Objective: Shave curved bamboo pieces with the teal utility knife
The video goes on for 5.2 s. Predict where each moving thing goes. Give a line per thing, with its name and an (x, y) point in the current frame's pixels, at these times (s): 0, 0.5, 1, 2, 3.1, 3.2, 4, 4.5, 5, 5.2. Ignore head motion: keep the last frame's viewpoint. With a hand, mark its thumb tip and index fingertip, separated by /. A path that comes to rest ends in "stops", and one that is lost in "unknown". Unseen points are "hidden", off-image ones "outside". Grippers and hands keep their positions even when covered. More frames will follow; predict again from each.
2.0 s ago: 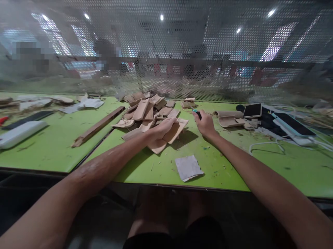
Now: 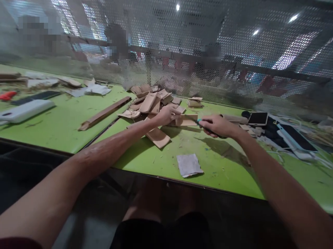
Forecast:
teal utility knife: (201, 122) (200, 136) (199, 136) (205, 130) (201, 138) (203, 137) (191, 138) (192, 137) stops
curved bamboo piece: (186, 120) (195, 130) (194, 130) (185, 124) (181, 134) (182, 134) (183, 133) (184, 132) stops
left hand: (179, 117)/(181, 117) (195, 125)/(198, 128) (194, 128)/(195, 130) (188, 117)/(183, 120) (185, 129)/(181, 131) (184, 132)/(179, 134) (189, 118)/(179, 126) (192, 115)/(185, 120) stops
right hand: (196, 123)/(203, 130) (198, 140)/(199, 137) (196, 140)/(198, 139) (203, 130)/(208, 132) (199, 138)/(201, 142) (200, 138)/(203, 142) (191, 141)/(191, 141) (193, 143)/(191, 142) (192, 140)/(191, 141) (192, 140)/(191, 140)

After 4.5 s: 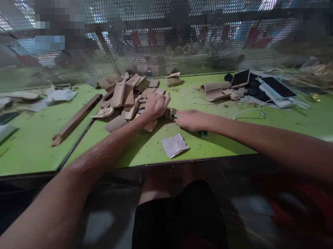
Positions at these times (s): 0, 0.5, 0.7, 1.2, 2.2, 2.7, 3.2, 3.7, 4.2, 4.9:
teal utility knife: (176, 117) (178, 116) (176, 116) (175, 119) (173, 121) (171, 123) (171, 123) (172, 121) (171, 121) (175, 121)
left hand: (170, 94)/(167, 101) (171, 93)/(167, 104) (172, 94)/(168, 104) (173, 96)/(167, 106) (167, 101)/(159, 109) (168, 100)/(161, 108) stops
right hand: (179, 122)/(177, 122) (178, 120)/(178, 120) (177, 120)/(178, 120) (180, 123)/(181, 123) (180, 125)/(177, 126) (178, 127)/(174, 126) (176, 130)/(173, 127) (179, 127)/(177, 127) (177, 124)/(175, 125) (175, 124)/(177, 124)

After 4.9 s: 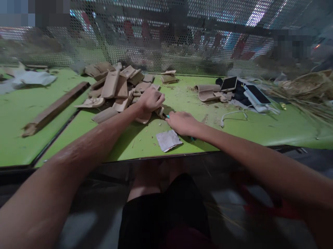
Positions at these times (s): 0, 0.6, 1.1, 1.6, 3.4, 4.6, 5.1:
teal utility knife: (169, 117) (166, 118) (188, 132) (186, 132) hidden (179, 117) (172, 114)
left hand: (164, 95)/(157, 103) (164, 94)/(158, 104) (166, 95)/(160, 103) (162, 99)/(153, 104) (160, 98)/(153, 107) (162, 108)/(151, 109) (161, 105)/(148, 107)

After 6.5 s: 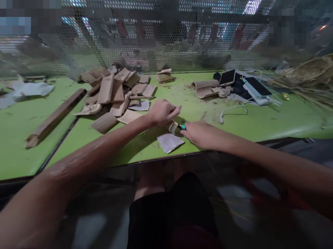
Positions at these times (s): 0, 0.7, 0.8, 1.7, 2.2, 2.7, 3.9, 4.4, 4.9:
teal utility knife: (183, 127) (178, 133) (178, 132) (180, 135) (177, 135) (179, 135) (178, 132) (184, 127) (186, 120)
curved bamboo piece: (173, 127) (171, 127) (171, 126) (170, 129) (170, 128) (169, 129) (172, 125) (170, 131) (169, 116)
left hand: (181, 107)/(167, 116) (179, 108)/(168, 117) (179, 108)/(168, 117) (175, 112)/(165, 121) (177, 111)/(165, 119) (175, 112)/(163, 120) (181, 110)/(170, 118) (174, 116)/(162, 122) (176, 100)/(165, 108)
right hand: (182, 134)/(187, 138) (186, 142)/(183, 144) (187, 142)/(183, 144) (187, 140)/(185, 137) (188, 139)/(182, 141) (189, 141)/(185, 143) (187, 140)/(183, 140) (188, 140)/(186, 142) (185, 123)/(188, 121)

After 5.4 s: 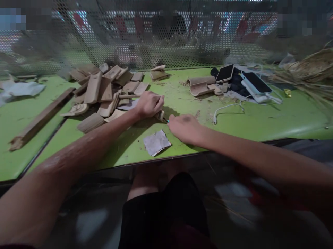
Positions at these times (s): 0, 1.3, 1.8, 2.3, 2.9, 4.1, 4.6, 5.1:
left hand: (167, 98)/(155, 106) (163, 101)/(152, 109) (164, 100)/(152, 107) (159, 103)/(150, 111) (158, 104)/(147, 112) (162, 101)/(151, 110) (159, 102)/(149, 110) (160, 103)/(149, 112)

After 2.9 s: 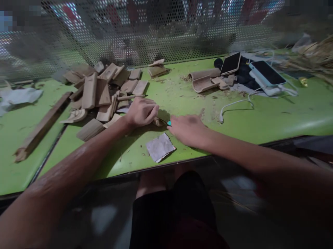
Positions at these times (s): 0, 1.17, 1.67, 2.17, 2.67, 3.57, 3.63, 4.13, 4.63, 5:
teal utility knife: (170, 124) (166, 124) (169, 124) (168, 124) (165, 126) (163, 124) stops
left hand: (159, 106)/(148, 115) (163, 102)/(152, 112) (160, 103)/(150, 113) (161, 105)/(150, 114) (159, 104)/(150, 114) (161, 98)/(148, 108) (161, 99)/(148, 108) (161, 102)/(150, 112) (161, 101)/(148, 110) (159, 96)/(145, 107)
right hand: (173, 126)/(174, 124) (173, 128)/(171, 128) (175, 128)/(175, 125) (173, 129)/(173, 130) (175, 129)/(172, 131) (171, 128)/(167, 128) (170, 128)/(167, 129) (167, 133)/(164, 129) (169, 130)/(166, 130) (169, 128)/(167, 128)

